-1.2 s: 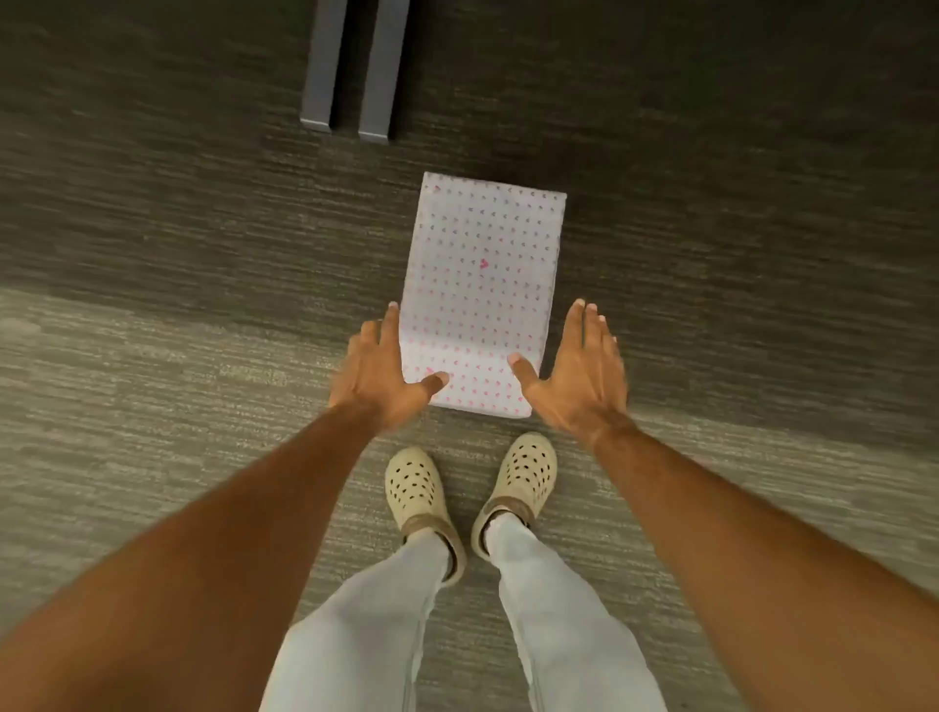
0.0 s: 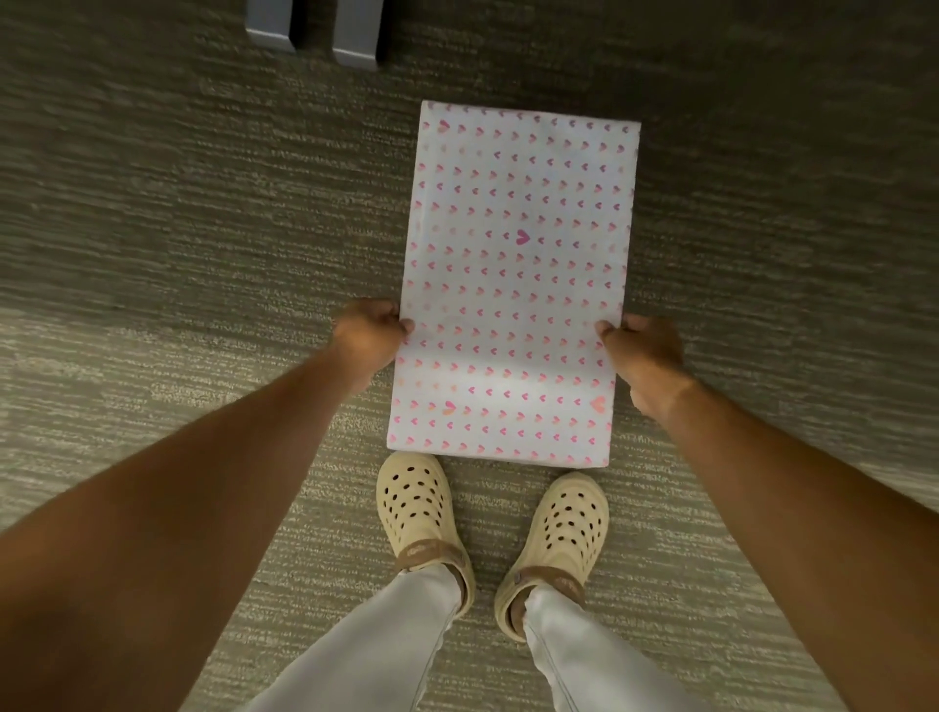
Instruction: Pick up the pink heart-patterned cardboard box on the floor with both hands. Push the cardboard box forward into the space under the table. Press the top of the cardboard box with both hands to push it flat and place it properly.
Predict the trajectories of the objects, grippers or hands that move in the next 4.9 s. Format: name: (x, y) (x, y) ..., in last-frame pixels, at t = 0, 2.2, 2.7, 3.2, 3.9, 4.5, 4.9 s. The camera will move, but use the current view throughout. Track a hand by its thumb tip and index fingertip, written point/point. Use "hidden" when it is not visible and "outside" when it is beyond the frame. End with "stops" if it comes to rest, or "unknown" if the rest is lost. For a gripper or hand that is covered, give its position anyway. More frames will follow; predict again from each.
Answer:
pink heart-patterned cardboard box: (515, 283) outside outside outside outside stops
right hand: (599, 320)/(592, 320) outside outside outside outside outside outside

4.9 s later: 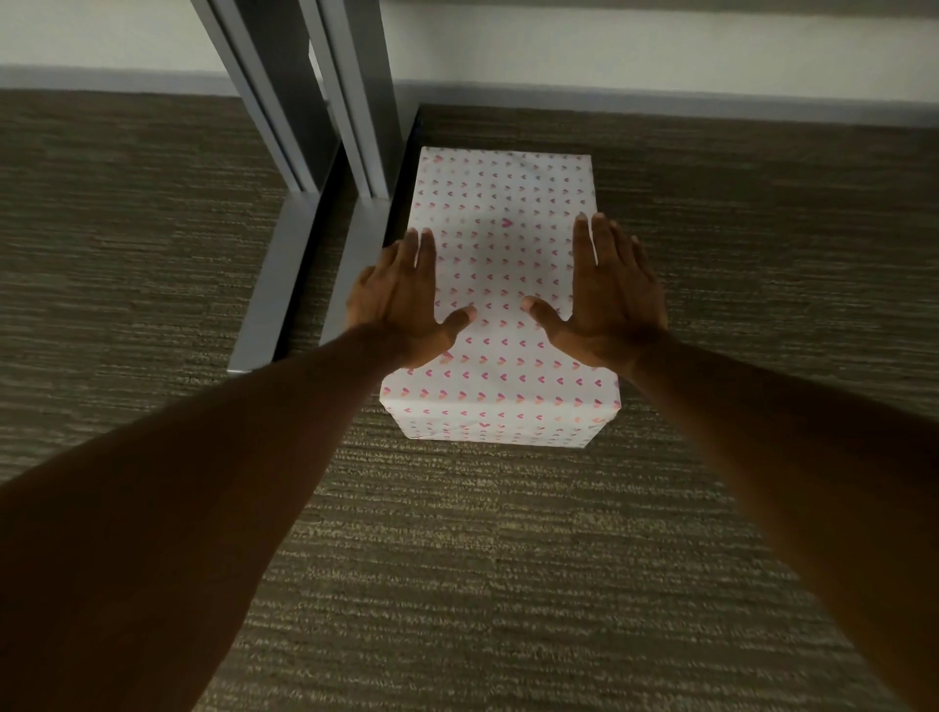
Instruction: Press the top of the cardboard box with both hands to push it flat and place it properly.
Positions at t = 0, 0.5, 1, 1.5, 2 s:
pink heart-patterned cardboard box: (503, 291) (504, 292) (504, 290) (493, 285) (459, 265)
left hand: (470, 304)/(422, 233) (407, 263)/(388, 293) (409, 297)/(396, 294) (399, 284)/(387, 280) (367, 259)/(355, 254)
right hand: (527, 297)/(585, 220) (576, 281)/(584, 281) (596, 286)/(598, 282) (585, 287)/(584, 278) (545, 258)/(542, 252)

